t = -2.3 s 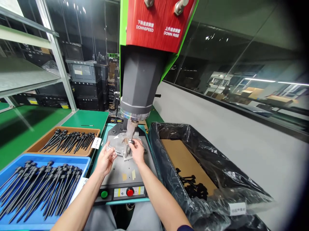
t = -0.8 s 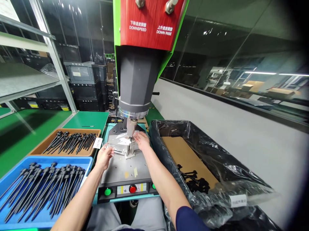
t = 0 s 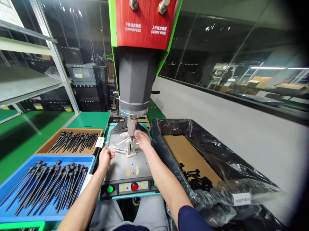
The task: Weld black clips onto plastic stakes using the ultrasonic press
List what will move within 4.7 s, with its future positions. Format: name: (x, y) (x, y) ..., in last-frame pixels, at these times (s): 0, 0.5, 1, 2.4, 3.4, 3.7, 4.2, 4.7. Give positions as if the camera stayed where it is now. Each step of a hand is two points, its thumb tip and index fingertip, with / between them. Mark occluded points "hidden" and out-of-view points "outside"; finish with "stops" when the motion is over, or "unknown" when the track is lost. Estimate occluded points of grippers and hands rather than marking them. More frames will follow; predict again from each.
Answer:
left hand: (111, 151)/(109, 144) (108, 149)/(104, 145) (108, 141)/(103, 138) (115, 144)/(107, 143) (119, 151)/(118, 152) (113, 147)/(112, 149) (112, 146)/(110, 150) (111, 149)/(109, 147)

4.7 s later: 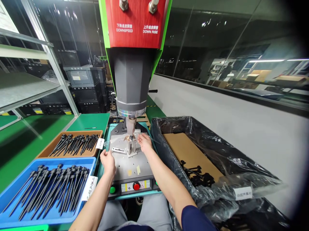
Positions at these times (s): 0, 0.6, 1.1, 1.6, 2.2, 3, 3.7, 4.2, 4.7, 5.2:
clear plastic film: (126, 141) (135, 138) (138, 140) (133, 142) (133, 142) (133, 142) (133, 142) (122, 141) (120, 141) (125, 143)
black plastic stake: (131, 140) (131, 140) (131, 140) (131, 140) (131, 140) (131, 140) (131, 140) (132, 140) (131, 139) (132, 151)
left hand: (111, 150)/(109, 148) (134, 147)/(134, 138) (134, 147)/(135, 139) (114, 170)/(110, 161) (110, 188)/(106, 178) (128, 167)/(126, 165) (121, 154)/(120, 151) (120, 145)/(118, 140) (119, 144)/(116, 139) (120, 151)/(117, 146)
right hand: (140, 134)/(142, 134) (141, 134)/(142, 135) (145, 140)/(145, 142) (159, 165)/(160, 162) (160, 182)/(164, 172) (160, 182)/(163, 172) (151, 168)/(151, 164) (131, 142)/(131, 139) (131, 137)/(132, 136) (134, 149)/(135, 149)

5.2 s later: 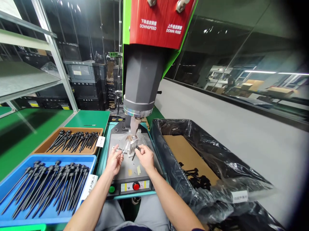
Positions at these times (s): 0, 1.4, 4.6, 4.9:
black plastic stake: hidden (41, 179) (175, 180) (140, 172)
left hand: (122, 151)/(119, 145) (50, 178)/(50, 177) unknown
right hand: (137, 149)/(137, 149) (131, 172)/(129, 172) (178, 182)/(173, 187) (144, 175)/(140, 171)

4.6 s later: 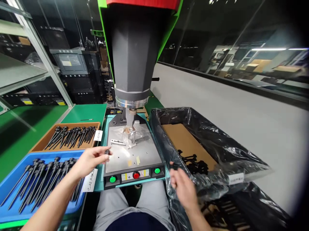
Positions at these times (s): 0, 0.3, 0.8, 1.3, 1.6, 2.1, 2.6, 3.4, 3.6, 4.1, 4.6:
black plastic stake: (173, 168) (140, 163) (139, 165) (140, 163) (145, 155) (135, 142) (132, 136) (131, 131) stops
small black clip: hidden (133, 159) (135, 162) (136, 161) (143, 153) (135, 141) (134, 134) (132, 129) stops
right hand: (176, 171)/(171, 175) (141, 167)/(137, 163) (139, 167)/(137, 169) (139, 166)/(137, 167) (143, 156)/(141, 153) (134, 142)/(133, 140) (132, 137)/(133, 132) (131, 129)/(130, 127) (135, 131)/(134, 127) (142, 126)/(141, 126) (142, 126)/(140, 127)

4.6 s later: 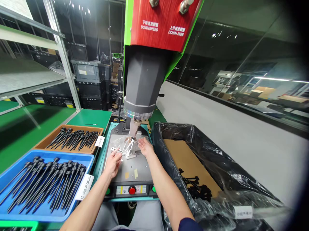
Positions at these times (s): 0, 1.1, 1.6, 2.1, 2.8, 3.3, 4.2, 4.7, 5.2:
black plastic stake: (133, 141) (133, 141) (133, 141) (133, 141) (133, 141) (133, 141) (133, 141) (133, 140) (138, 158)
small black clip: (133, 139) hidden hidden hidden hidden hidden hidden (133, 139) (140, 155)
left hand: (122, 153)/(119, 149) (107, 187)/(103, 177) (106, 192)/(103, 180) (111, 192)/(111, 182) (113, 179)/(112, 174) (118, 175)/(116, 171) (128, 153)/(128, 153) (127, 154)/(125, 153) (127, 166)/(126, 164)
right hand: (144, 137)/(142, 138) (156, 181)/(158, 176) (156, 193)/(161, 178) (156, 192)/(160, 178) (156, 187)/(159, 177) (156, 187)/(159, 177) (137, 144)/(135, 138) (132, 140)/(132, 139) (140, 157)/(139, 153)

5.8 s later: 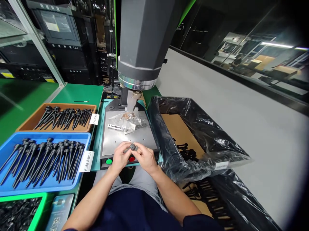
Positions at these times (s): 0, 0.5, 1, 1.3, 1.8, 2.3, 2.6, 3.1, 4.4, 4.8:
black plastic stake: (133, 148) (132, 148) (132, 157) (131, 157) (129, 155) (130, 155) (130, 155) (129, 154) (131, 150) (131, 141)
small black clip: (133, 147) (131, 146) (129, 144) (127, 143) (126, 145) (130, 153) (129, 153) (127, 152) (130, 149) (131, 140)
left hand: (133, 149)/(134, 148) (133, 149)/(134, 149) (133, 152)/(135, 153) (130, 152)/(133, 151) (126, 150)/(128, 144) (129, 158)/(131, 148) (128, 159)/(130, 148) (127, 156)/(129, 146) (132, 153)/(128, 147) (132, 144)/(129, 139)
right hand: (133, 150)/(133, 143) (132, 149)/(130, 146) (132, 149)/(130, 148) (134, 153)/(133, 156) (130, 167)/(131, 168) (131, 159)/(132, 158) (131, 156)/(131, 156) (131, 155)/(131, 156) (130, 152)/(127, 154) (132, 139)/(126, 137)

